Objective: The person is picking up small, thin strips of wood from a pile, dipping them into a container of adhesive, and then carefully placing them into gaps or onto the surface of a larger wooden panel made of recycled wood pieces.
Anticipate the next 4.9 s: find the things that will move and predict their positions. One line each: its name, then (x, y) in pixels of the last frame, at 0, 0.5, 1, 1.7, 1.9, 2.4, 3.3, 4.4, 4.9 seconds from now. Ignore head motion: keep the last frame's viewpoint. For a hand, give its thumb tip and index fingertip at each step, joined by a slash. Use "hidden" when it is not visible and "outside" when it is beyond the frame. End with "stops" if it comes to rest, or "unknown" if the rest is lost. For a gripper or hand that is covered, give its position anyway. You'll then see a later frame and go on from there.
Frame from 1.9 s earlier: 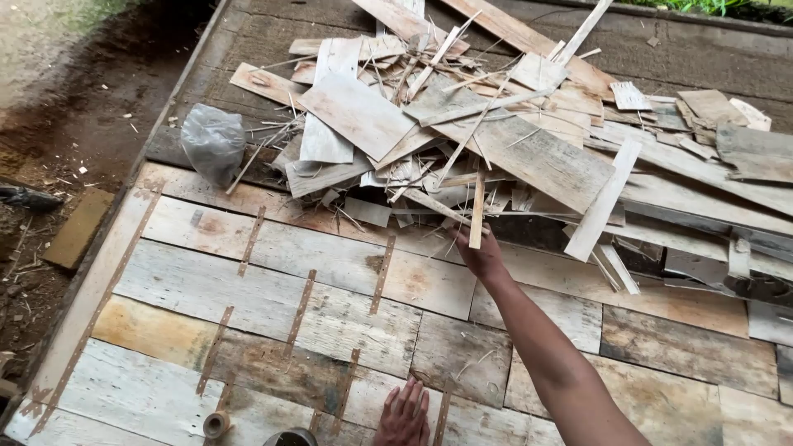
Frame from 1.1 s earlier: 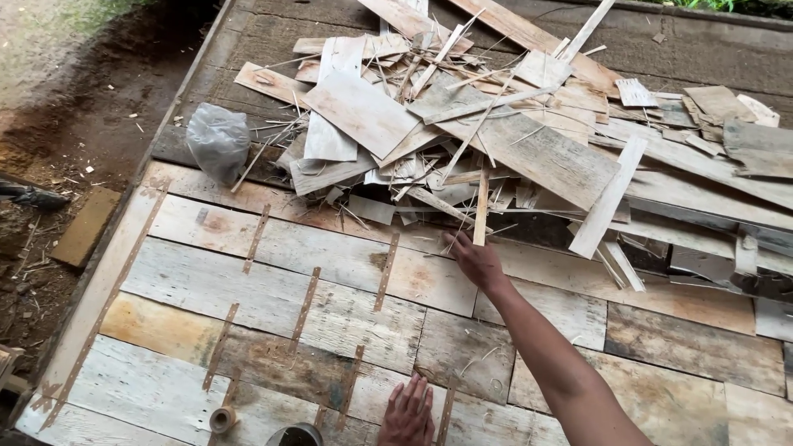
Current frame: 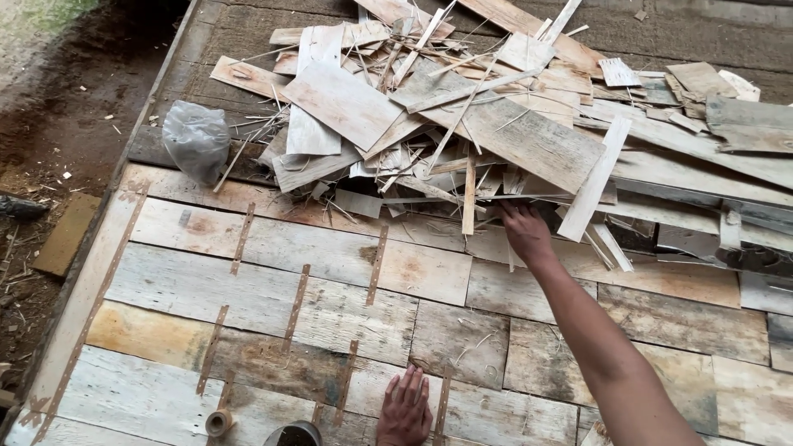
right hand: (512, 218)/(492, 204) (476, 240)/(471, 236) (446, 242)/(447, 218) (453, 237)/(456, 236) (483, 219)/(481, 225) (483, 227)/(485, 220) (504, 225)/(496, 218) (508, 217)/(505, 208) (498, 221)/(497, 203)

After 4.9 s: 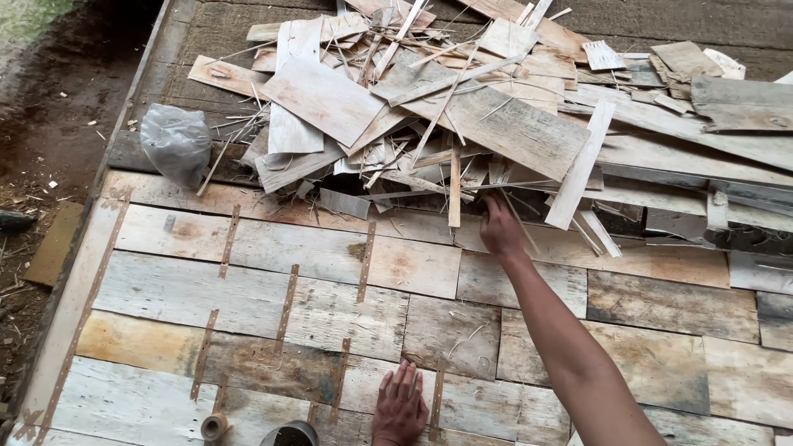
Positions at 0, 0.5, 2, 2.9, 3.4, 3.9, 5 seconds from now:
roll of brown paper tape: (214, 427) (214, 427) (214, 427) (203, 434) (209, 424) outside outside
left hand: (424, 400)/(422, 373) (424, 401)/(422, 373) outside (220, 445)/(215, 411) (218, 427)/(225, 412) outside/(248, 430) outside
right hand: (486, 212)/(485, 194) (506, 212)/(510, 197) (432, 429)/(435, 442) outside outside outside outside

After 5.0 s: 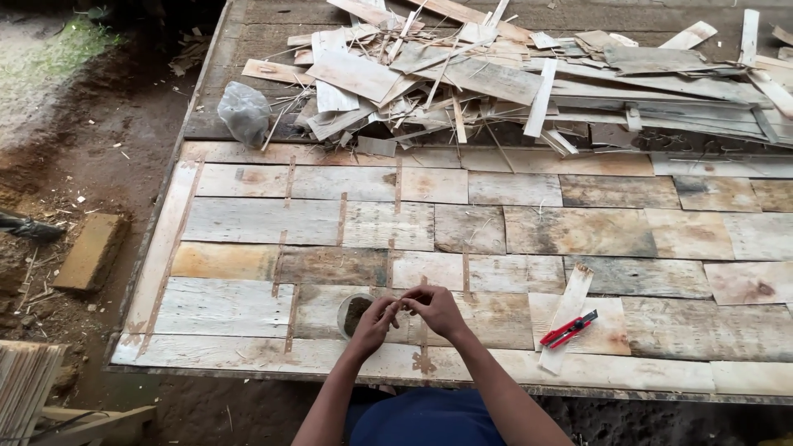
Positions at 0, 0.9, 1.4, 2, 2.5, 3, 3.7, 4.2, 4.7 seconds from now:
roll of brown paper tape: (389, 310) (434, 301) (426, 313) (420, 330) (454, 321) (469, 317) (466, 309) stops
perforated brown tape strip: hidden (453, 291) (450, 292) (442, 298) (476, 294) (498, 284) (500, 276) (498, 282) (495, 284)
left hand: (396, 302)/(403, 303) (441, 298)/(444, 303) (430, 303)/(433, 314) (424, 318)/(430, 325) (463, 309)/(466, 314) (476, 307)/(480, 314) (471, 302)/(476, 307) (478, 301)/(481, 305) (474, 306)/(475, 308)
right hand: (400, 301)/(400, 297) (466, 285)/(465, 282) (466, 280)/(466, 277) (448, 298)/(447, 294) (463, 308)/(464, 308) (493, 289)/(491, 289) (505, 271)/(501, 275) (482, 296)/(480, 293) (478, 301)/(475, 299)

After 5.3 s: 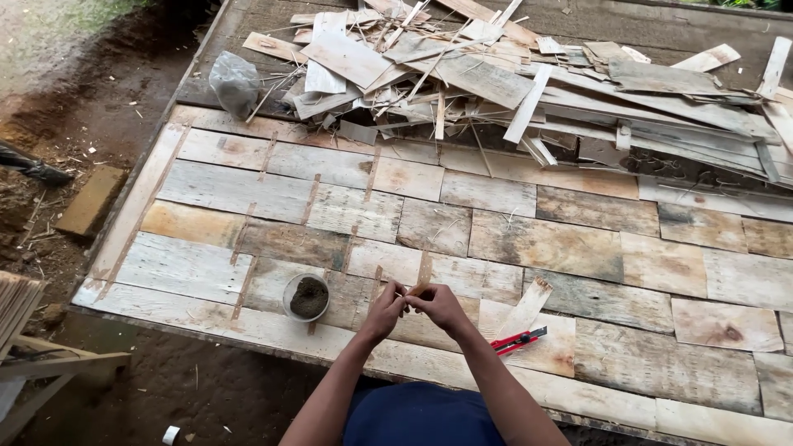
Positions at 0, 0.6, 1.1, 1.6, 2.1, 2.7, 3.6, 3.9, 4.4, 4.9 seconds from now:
roll of brown paper tape: (401, 301) (403, 298) (392, 296) (346, 283) (266, 271) (260, 274) stops
perforated brown tape strip: (423, 276) (423, 275) (419, 284) (409, 262) (370, 251) (284, 232) (284, 278) stops
left hand: (406, 297)/(408, 295) (405, 298)/(409, 292) (394, 291)/(400, 287) (351, 270)/(354, 268) (283, 266)/(275, 257) (293, 282)/(297, 275) (301, 308)/(303, 278) (300, 314)/(304, 285) (305, 315)/(305, 285) (307, 317)/(306, 281)
right hand: (405, 298)/(405, 296) (406, 297)/(406, 292) (396, 293)/(397, 288) (389, 276)/(394, 275) (364, 263)/(371, 261) (286, 239)/(291, 238) (307, 292)/(313, 289) (309, 289)/(310, 295) (307, 294)/(307, 303) (314, 293)/(313, 301)

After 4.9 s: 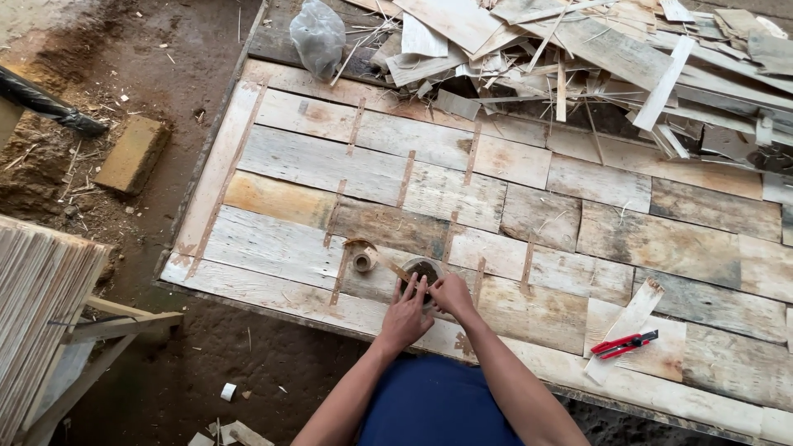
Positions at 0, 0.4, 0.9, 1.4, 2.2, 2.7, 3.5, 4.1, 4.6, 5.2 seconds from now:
perforated brown tape strip: (401, 273) (418, 284) (447, 291) (494, 279) (528, 273) (539, 258) (556, 244) (537, 236) (534, 218) (516, 205)
left hand: (431, 316)/(428, 278) (433, 313)/(426, 282) (436, 312)/(427, 280) (432, 305)/(431, 278) (521, 278)/(529, 270) (533, 259)/(528, 238) (508, 256)/(508, 231) (508, 249)/(512, 232) (507, 261)/(501, 241) (507, 247)/(500, 236)
right hand: (432, 289)/(428, 296) (444, 291)/(442, 295) (471, 291)/(470, 294) (518, 272)/(516, 276) (532, 283)/(538, 282) (545, 265)/(551, 247) (562, 240)/(570, 225) (568, 226)/(575, 212) (566, 186)/(571, 176) (529, 170)/(531, 160)

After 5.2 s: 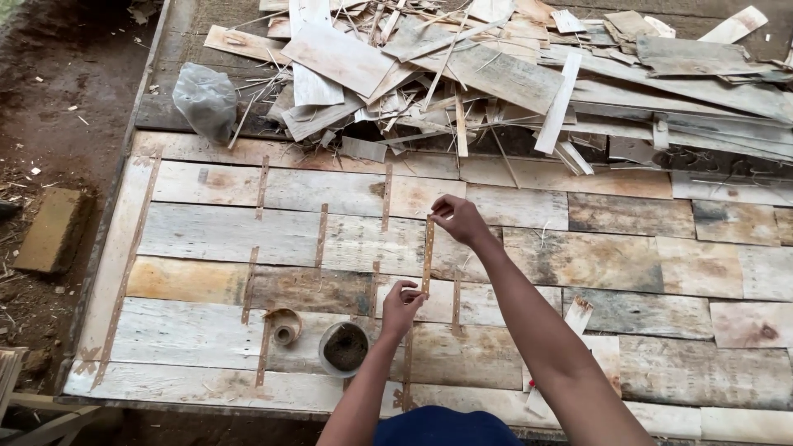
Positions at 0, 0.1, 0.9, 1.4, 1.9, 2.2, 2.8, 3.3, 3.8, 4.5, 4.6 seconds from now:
left hand: (426, 299)/(418, 287) (426, 297)/(416, 285) (422, 285)/(412, 283) stops

